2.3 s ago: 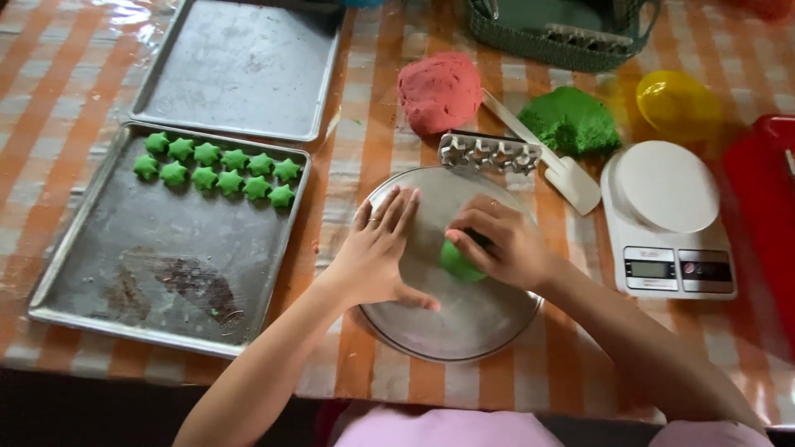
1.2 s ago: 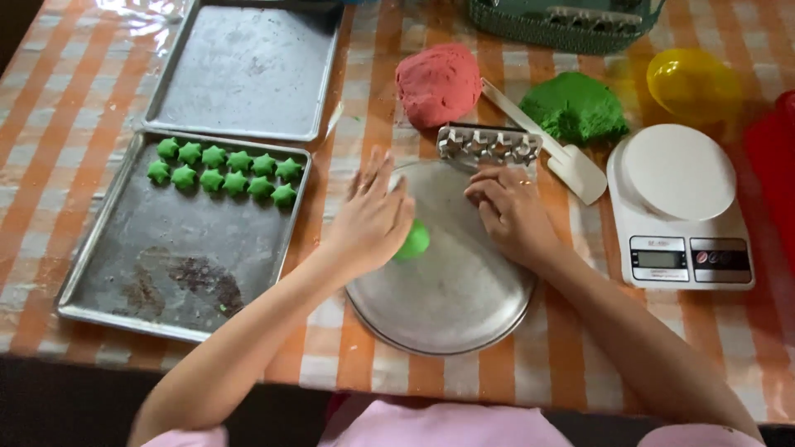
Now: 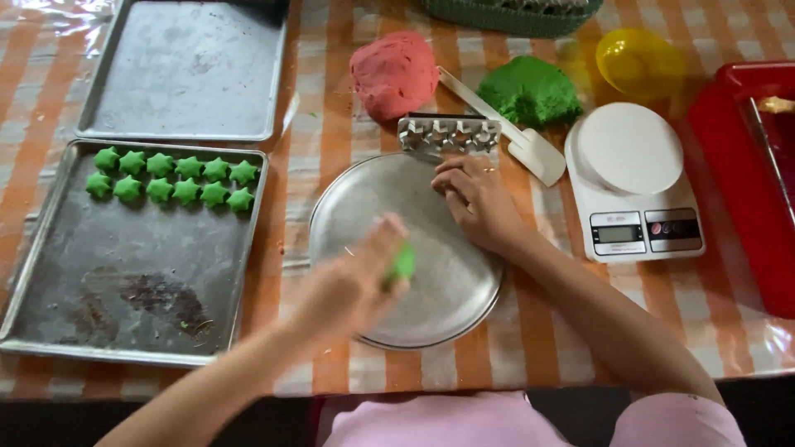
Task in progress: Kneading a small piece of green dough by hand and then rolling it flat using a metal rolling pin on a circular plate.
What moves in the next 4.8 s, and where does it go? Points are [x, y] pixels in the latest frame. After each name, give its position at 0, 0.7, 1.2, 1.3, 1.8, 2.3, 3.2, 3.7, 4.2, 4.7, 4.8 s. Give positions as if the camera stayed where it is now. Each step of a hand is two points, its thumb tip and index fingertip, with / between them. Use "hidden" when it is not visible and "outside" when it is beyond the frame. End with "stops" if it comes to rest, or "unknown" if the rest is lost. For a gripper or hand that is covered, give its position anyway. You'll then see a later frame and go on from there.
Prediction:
small piece of green dough: [399, 263] [378, 245] [391, 237] [393, 235] hidden hidden [422, 241] [417, 234] [412, 229] [400, 226] [397, 225]
left hand: [403, 279]/[404, 239] [394, 260]/[378, 224] [428, 273]/[423, 271] [404, 234]/[402, 231] [420, 267]/[427, 252] [437, 251]/[439, 244] [424, 222]/[431, 216] [431, 250]/[432, 250] [441, 250]/[440, 248] [448, 220]/[445, 199] [447, 247]/[454, 219]

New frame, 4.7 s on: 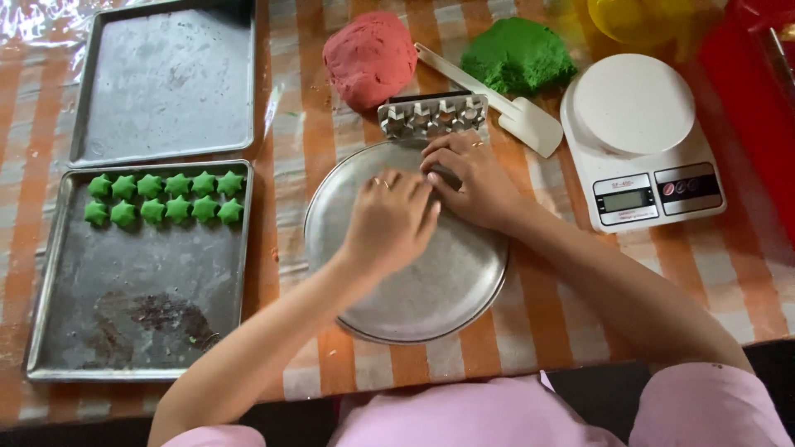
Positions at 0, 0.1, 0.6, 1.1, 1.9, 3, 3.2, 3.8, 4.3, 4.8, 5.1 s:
small piece of green dough: [385, 220] [382, 219] [368, 218] [422, 253] [420, 221] [371, 231] [400, 246] [381, 229] [393, 223] [422, 241] [402, 207]
left hand: [434, 208]/[430, 187] [433, 237]/[438, 208] [388, 238]/[375, 185] [453, 275]/[446, 230] [439, 215]/[443, 219] [391, 226]/[389, 214] [419, 241]/[419, 229] [394, 215]/[400, 215] [414, 215]/[414, 211] [437, 247]/[439, 221] [414, 259]/[416, 171]

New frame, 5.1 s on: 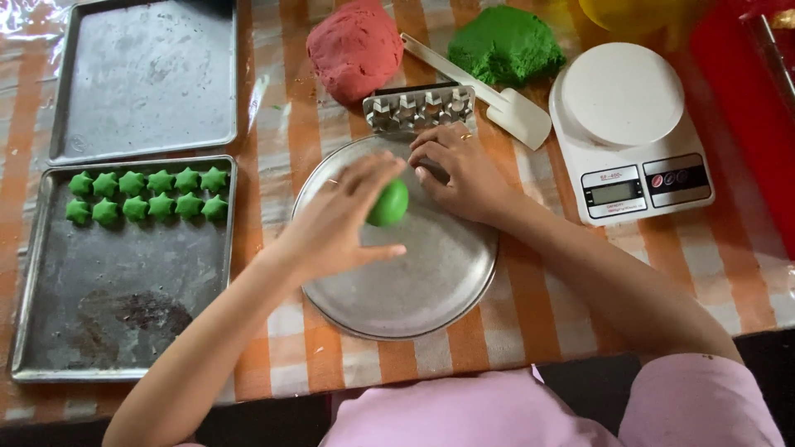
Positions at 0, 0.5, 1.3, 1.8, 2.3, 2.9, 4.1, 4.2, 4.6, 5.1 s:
small piece of green dough: [388, 202] [410, 240] [394, 226] [413, 230] [403, 218] [404, 244] [410, 247] [409, 245] [403, 239] [404, 236]
metal rolling pin: [781, 62] [781, 62] [781, 62] [781, 62] [781, 62] [781, 62] [781, 62] [781, 62] [781, 62] [790, 96]
left hand: [401, 255]/[401, 165] [424, 259]/[428, 220] [414, 225]/[416, 216] [426, 234]/[423, 224] [423, 229]/[429, 200] [432, 249]/[437, 201] [423, 245]/[419, 239] [416, 253]/[416, 247] [430, 233]/[418, 235] [426, 226]/[414, 235]
right hand: [417, 172]/[411, 160] [416, 171]/[413, 164] [418, 171]/[413, 165] [416, 171]/[413, 164] [416, 172]/[412, 164] [417, 172]/[409, 166] [417, 172]/[413, 163] [417, 173]/[413, 166] [431, 155]/[423, 142] outside

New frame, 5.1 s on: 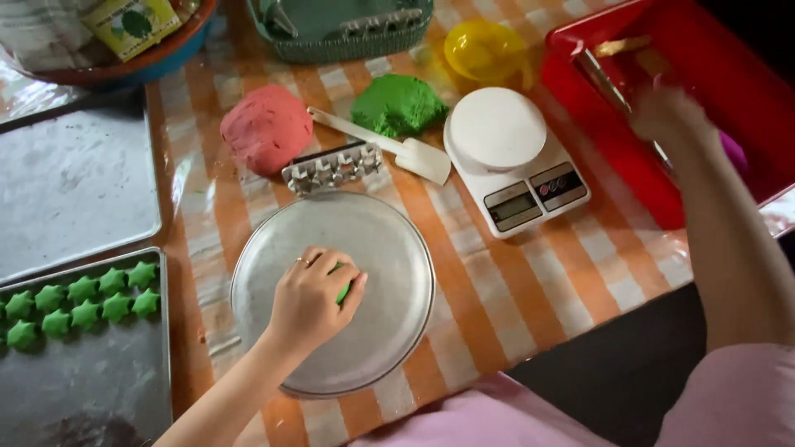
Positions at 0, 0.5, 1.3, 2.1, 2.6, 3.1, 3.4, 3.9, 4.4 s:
small piece of green dough: [340, 286] [320, 296] [256, 311] stops
metal rolling pin: [621, 106] [646, 43] [322, 283] [329, 277] [332, 293] [333, 314] [336, 321] [345, 336] [349, 340]
left hand: [358, 272]/[350, 283] [364, 322]/[352, 261] [267, 323]/[237, 328] [286, 314]/[258, 313] [310, 363]/[271, 318] [326, 408]/[272, 332] [330, 424]/[277, 346] [341, 443]/[303, 373] [292, 390]/[277, 365]
right hand: [645, 113]/[647, 109] [630, 57]/[639, 33] [386, 271]/[403, 250] [403, 236]/[420, 240] [388, 272]/[405, 253] [405, 286]/[384, 272] [404, 288]/[385, 280] [409, 310]/[401, 313] [426, 308]/[408, 315]

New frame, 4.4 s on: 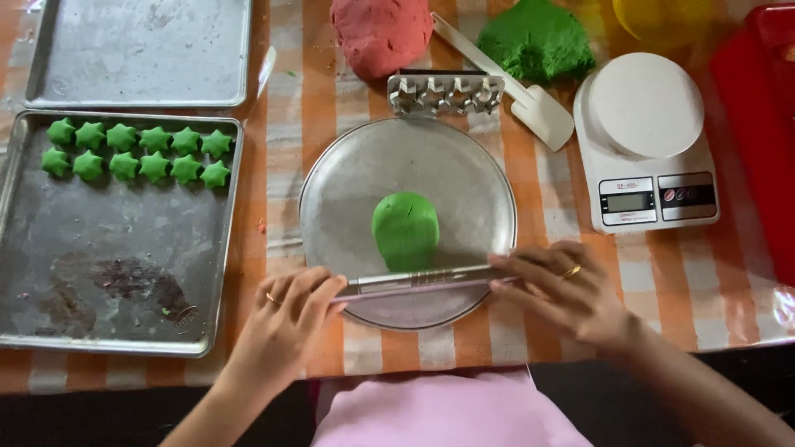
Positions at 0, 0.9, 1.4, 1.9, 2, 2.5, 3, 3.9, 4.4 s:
metal rolling pin: [416, 282] [404, 199] [401, 173] [401, 166] [400, 170] [401, 189] [400, 196] [410, 214] [404, 219]
round metal plate: [409, 223] [409, 223] [409, 223] [409, 223] [409, 223] [411, 236] stops
left hand: [341, 309]/[337, 281] [325, 177]/[332, 166] [327, 155]/[326, 139] [329, 149]/[315, 131] [334, 151]/[324, 138] [341, 184]/[323, 150] [390, 338]/[366, 189] [363, 343]/[364, 237] [375, 281]/[357, 204]
right hand: [507, 278]/[493, 279] [467, 185]/[468, 188] [456, 154]/[463, 124] [455, 142]/[466, 119] [457, 143]/[468, 117] [464, 177]/[473, 160] [461, 310]/[445, 185] [479, 338]/[449, 220] [476, 286]/[452, 203]

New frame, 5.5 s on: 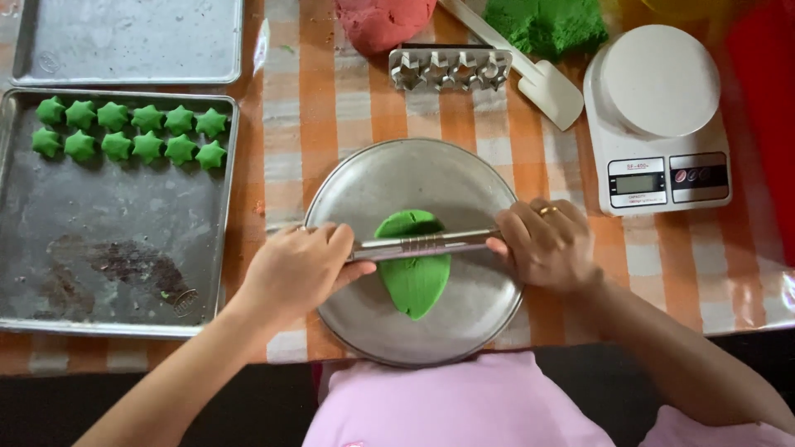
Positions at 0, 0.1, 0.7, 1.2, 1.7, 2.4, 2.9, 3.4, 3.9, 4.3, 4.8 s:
metal rolling pin: [420, 246] [422, 255] [428, 289] [426, 284] [417, 189] [416, 203] [417, 207] [420, 224] [421, 241] [422, 251] [421, 285]
round metal plate: [414, 252] [416, 260] [422, 276] [421, 269] [421, 196] stops
left hand: [370, 265]/[334, 255] [368, 274]/[335, 264] [371, 305]/[346, 287] [388, 372]/[353, 274] [359, 212]/[333, 200] [354, 220]/[321, 204] [354, 188]/[310, 223] [358, 240]/[329, 223] [377, 321]/[330, 229] [379, 321]/[331, 246] [353, 303]/[333, 269]
right hand: [495, 250]/[512, 237] [495, 261]/[511, 244] [499, 290]/[490, 262] [472, 349]/[497, 264] [488, 190]/[505, 180] [486, 216]/[498, 175] [481, 193]/[532, 220] [490, 242]/[518, 211] [479, 290]/[506, 219] [474, 322]/[507, 236] [514, 285]/[501, 275]

